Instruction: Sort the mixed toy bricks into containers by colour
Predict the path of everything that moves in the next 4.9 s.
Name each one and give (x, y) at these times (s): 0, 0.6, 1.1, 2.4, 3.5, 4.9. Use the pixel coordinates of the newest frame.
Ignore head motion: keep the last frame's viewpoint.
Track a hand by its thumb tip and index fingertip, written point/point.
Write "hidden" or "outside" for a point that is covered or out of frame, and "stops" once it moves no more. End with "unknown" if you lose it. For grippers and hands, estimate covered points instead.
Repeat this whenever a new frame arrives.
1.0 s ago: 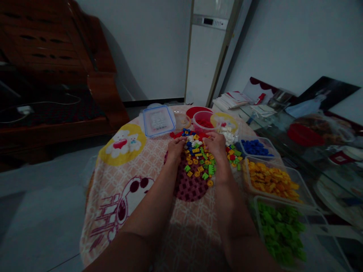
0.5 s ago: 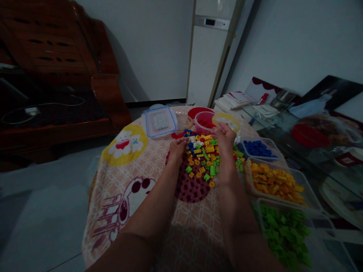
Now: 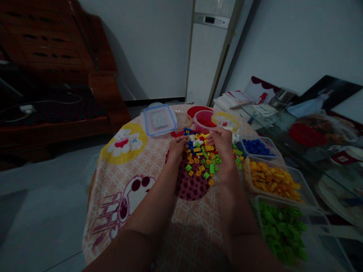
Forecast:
clear tub of green bricks: (283, 230) (283, 230) (283, 230) (271, 238) (285, 257) (285, 257)
left hand: (188, 140)/(188, 138) (185, 138)/(188, 133) (202, 137)/(206, 132) (187, 164)/(192, 160) (234, 192)/(235, 182) (243, 199)/(245, 191)
right hand: (210, 131)/(208, 132) (221, 166)/(218, 159) (227, 189)/(219, 177) (251, 182)/(243, 174) (263, 178)/(256, 179) (264, 179)/(257, 180)

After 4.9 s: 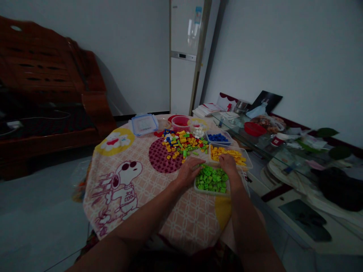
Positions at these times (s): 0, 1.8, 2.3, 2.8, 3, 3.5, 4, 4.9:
green toy brick: hidden hidden hidden hidden (185, 155) (186, 154) (204, 164) hidden

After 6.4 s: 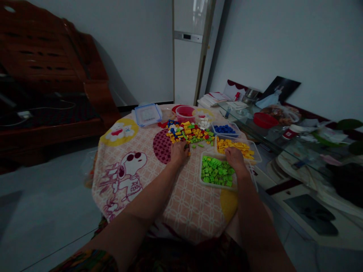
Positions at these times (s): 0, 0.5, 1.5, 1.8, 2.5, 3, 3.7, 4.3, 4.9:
left hand: (186, 149)/(187, 143) (188, 148)/(191, 143) (197, 152)/(201, 146) (196, 153)/(199, 150) (197, 153)/(200, 154) (200, 150)/(205, 146) (190, 149)/(193, 143) (185, 150)/(188, 148) (187, 149)/(191, 146)

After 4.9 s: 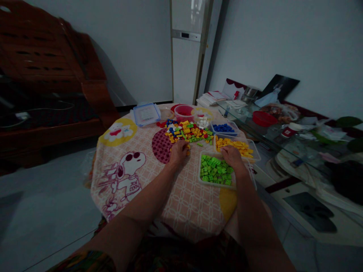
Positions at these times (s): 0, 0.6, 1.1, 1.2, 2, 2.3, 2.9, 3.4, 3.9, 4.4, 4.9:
yellow toy brick: (188, 150) (195, 148) (192, 148) (191, 148) (216, 142) hidden hidden hidden hidden hidden hidden
left hand: (186, 149)/(190, 145) (196, 150)/(196, 145) (190, 151)/(194, 145) (190, 151)/(194, 146) (213, 145)/(216, 140) (193, 144)/(196, 140) (188, 154)/(189, 154) (201, 147)/(201, 146) (215, 146)/(221, 142) (176, 144)/(177, 144) (178, 153)/(180, 152)

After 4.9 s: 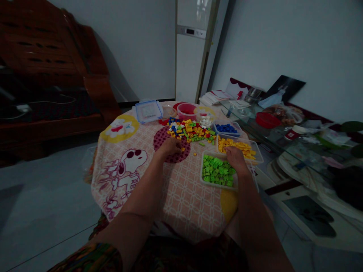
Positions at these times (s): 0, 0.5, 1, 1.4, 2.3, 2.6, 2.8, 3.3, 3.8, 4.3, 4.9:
small yellow toy brick: (195, 155) (195, 155) (195, 155) (195, 155) (195, 155) (195, 153) (204, 146) (221, 140) hidden hidden hidden
small bunch of green toy bricks: hidden hidden hidden hidden (195, 139) (195, 139) (195, 139) (195, 139) (195, 143) (195, 147) (191, 154)
left hand: (180, 152)/(181, 151) (186, 147)/(186, 148) (210, 146)/(213, 143) (212, 144)/(217, 140) (188, 151)/(187, 151) (195, 149)/(195, 150) (203, 148)/(204, 147) (216, 143)/(220, 141) (203, 142)/(204, 140) (200, 146)/(199, 142) (198, 150)/(197, 151)

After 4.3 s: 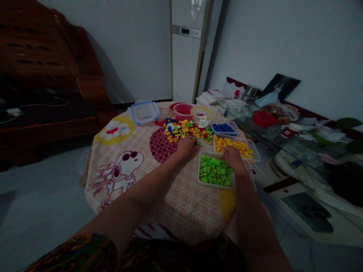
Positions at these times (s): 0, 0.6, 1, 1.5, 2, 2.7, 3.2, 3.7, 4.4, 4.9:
small bunch of green toy bricks: (192, 147) (188, 154) (185, 158) stops
left hand: (197, 146)/(197, 142) (196, 150)/(194, 151) (187, 140)/(188, 136) (191, 142)/(191, 137) (189, 148)/(191, 148) (188, 149)/(190, 148) (184, 150)/(187, 148) (191, 146)/(193, 145) (180, 147)/(183, 146) (180, 148)/(184, 146)

